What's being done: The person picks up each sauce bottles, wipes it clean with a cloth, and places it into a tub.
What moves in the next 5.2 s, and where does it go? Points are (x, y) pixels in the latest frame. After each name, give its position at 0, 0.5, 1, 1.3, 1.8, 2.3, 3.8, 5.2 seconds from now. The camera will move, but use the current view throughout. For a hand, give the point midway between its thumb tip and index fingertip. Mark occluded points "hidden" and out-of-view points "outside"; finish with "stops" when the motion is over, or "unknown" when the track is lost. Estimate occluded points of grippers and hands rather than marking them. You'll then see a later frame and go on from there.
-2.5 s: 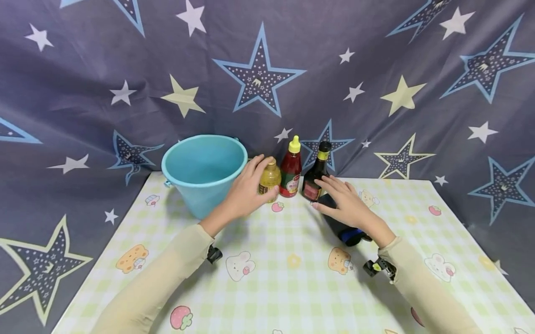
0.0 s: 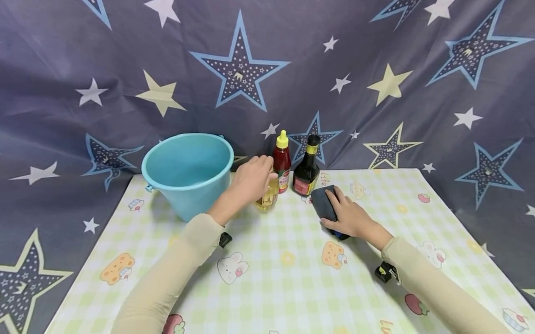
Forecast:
yellow oil bottle: (267, 193) (272, 207) (270, 207) (271, 207) (273, 208) (272, 208) (273, 206) (268, 200)
dark gray and blue cloth: (328, 212) (327, 211) (325, 209) (324, 208) (324, 207) (325, 208) (320, 204) (285, 183)
left hand: (267, 173) (275, 190) (274, 188) (274, 187) (276, 187) (276, 187) (275, 186) (268, 179)
right hand: (316, 204) (315, 205) (316, 205) (317, 205) (318, 204) (316, 198) (313, 199) (282, 175)

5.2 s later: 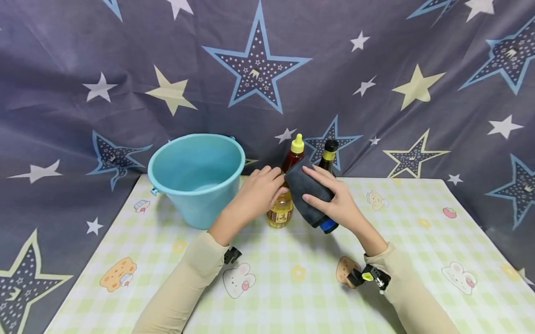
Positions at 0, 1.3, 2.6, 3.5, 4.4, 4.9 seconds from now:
dark gray and blue cloth: (309, 197) (307, 200) (311, 203) (309, 215) (312, 206) (307, 203)
right hand: (298, 182) (295, 186) (297, 191) (296, 200) (301, 194) (292, 190)

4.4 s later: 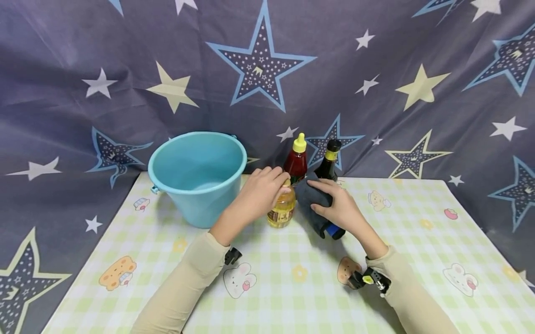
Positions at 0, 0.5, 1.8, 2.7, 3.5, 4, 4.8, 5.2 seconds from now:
right hand: (303, 193) (294, 190) (291, 191) (292, 188) (293, 190) (294, 193) (296, 189) (291, 189)

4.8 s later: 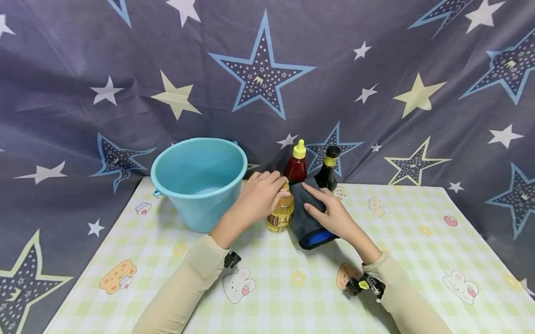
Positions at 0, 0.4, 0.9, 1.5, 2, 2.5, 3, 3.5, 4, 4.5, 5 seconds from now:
dark gray and blue cloth: (310, 215) (306, 213) (302, 215) (301, 215) (306, 215) (309, 218) (309, 232) (317, 216) (304, 210) (300, 213) (301, 215)
right hand: (296, 194) (290, 194) (293, 188) (293, 188) (292, 191) (292, 196) (291, 209) (301, 191) (296, 187) (289, 193) (289, 195)

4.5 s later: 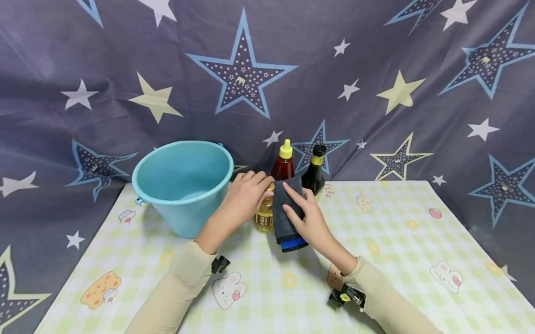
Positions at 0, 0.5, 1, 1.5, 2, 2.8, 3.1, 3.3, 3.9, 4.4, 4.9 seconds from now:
dark gray and blue cloth: (288, 213) (289, 215) (292, 219) (295, 220) (296, 222) (296, 232) (296, 232) (296, 232) (300, 230) (300, 225) (302, 224)
right hand: (277, 194) (277, 196) (279, 197) (280, 200) (280, 203) (278, 211) (278, 211) (278, 211) (280, 208) (282, 203) (283, 202)

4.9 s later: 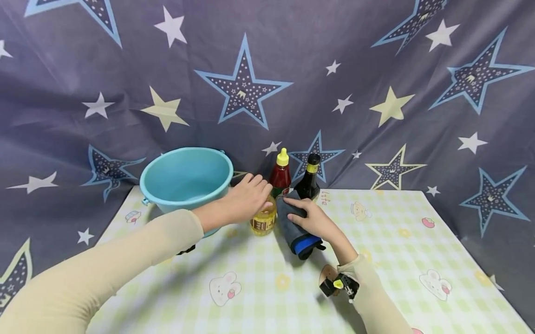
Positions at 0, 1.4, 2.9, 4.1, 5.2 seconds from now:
yellow oil bottle: (263, 214) (226, 169) (201, 164) (201, 186) (202, 188)
left hand: (264, 197) (219, 142) (199, 150) (201, 175) (243, 145)

